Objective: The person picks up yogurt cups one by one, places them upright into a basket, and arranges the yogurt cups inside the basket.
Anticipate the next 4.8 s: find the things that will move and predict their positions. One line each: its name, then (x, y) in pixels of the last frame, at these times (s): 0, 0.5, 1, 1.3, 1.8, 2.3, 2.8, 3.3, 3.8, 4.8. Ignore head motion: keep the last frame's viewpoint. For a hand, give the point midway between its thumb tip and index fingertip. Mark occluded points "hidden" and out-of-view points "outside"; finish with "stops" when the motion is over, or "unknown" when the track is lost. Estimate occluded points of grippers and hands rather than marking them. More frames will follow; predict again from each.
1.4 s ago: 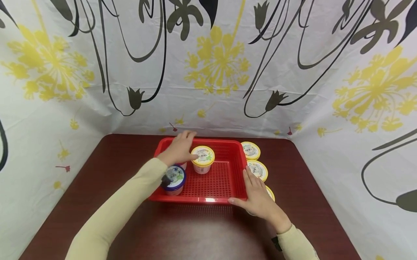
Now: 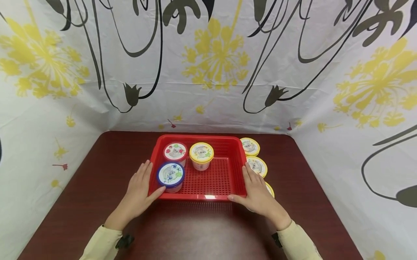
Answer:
yogurt cup with yellow lid: (270, 191) (270, 191) (270, 191) (270, 191) (257, 195) (263, 197) (274, 191) (274, 178) (258, 172) (215, 171)
right hand: (239, 181) (244, 176) (264, 177) (262, 188) (260, 193) (267, 194) (277, 185) (277, 174) (260, 167) (217, 167)

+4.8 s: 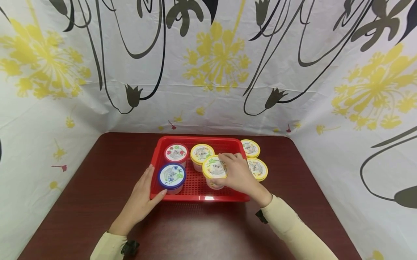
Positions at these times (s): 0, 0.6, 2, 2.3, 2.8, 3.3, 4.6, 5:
yogurt cup with yellow lid: (216, 172) (204, 176) (200, 178) stops
right hand: (218, 168) (207, 175) (203, 178) (203, 178) (203, 179) (209, 173) (249, 156) (260, 159)

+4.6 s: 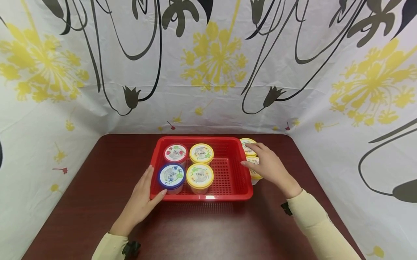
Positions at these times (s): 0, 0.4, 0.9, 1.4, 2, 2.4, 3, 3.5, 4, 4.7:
yogurt cup with yellow lid: (255, 171) (255, 171) (255, 171) (256, 170) (256, 170) (259, 170) (268, 161) (262, 151) (247, 153) (233, 158)
right hand: (248, 154) (259, 157) (257, 168) (257, 169) (258, 168) (262, 167) (273, 158) (270, 148) (255, 147) (238, 148)

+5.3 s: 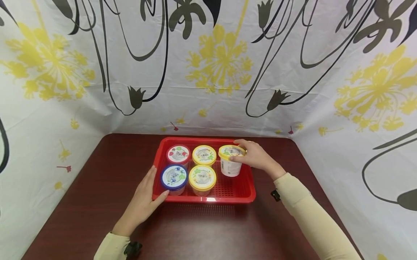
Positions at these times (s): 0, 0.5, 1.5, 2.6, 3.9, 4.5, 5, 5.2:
right hand: (235, 151) (234, 153) (233, 158) (231, 159) (234, 156) (247, 147) (255, 142) (256, 142)

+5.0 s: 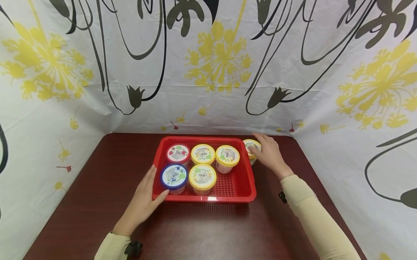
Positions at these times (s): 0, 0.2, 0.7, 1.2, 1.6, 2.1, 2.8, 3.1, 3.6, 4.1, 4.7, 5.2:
yogurt cup with yellow lid: (251, 151) (251, 151) (251, 151) (251, 151) (252, 151) (252, 152) (257, 157) (259, 156) (264, 153) (265, 149) (261, 147) (252, 148)
right hand: (255, 140) (256, 141) (256, 144) (257, 147) (257, 148) (256, 149) (260, 151) (263, 151) (268, 147) (269, 143) (264, 140) (256, 142)

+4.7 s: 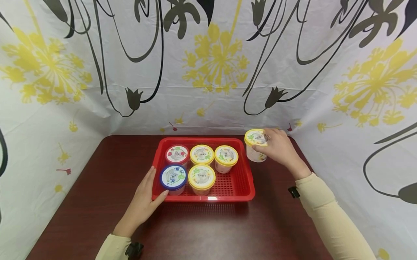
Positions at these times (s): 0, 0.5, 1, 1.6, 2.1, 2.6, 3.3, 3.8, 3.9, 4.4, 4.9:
yogurt cup with yellow lid: (257, 145) (249, 145) (241, 150) (233, 158) (231, 166) (230, 172) (229, 177) stops
right hand: (262, 139) (254, 141) (245, 145) (237, 152) (234, 161) (234, 169) (233, 176) (232, 179) stops

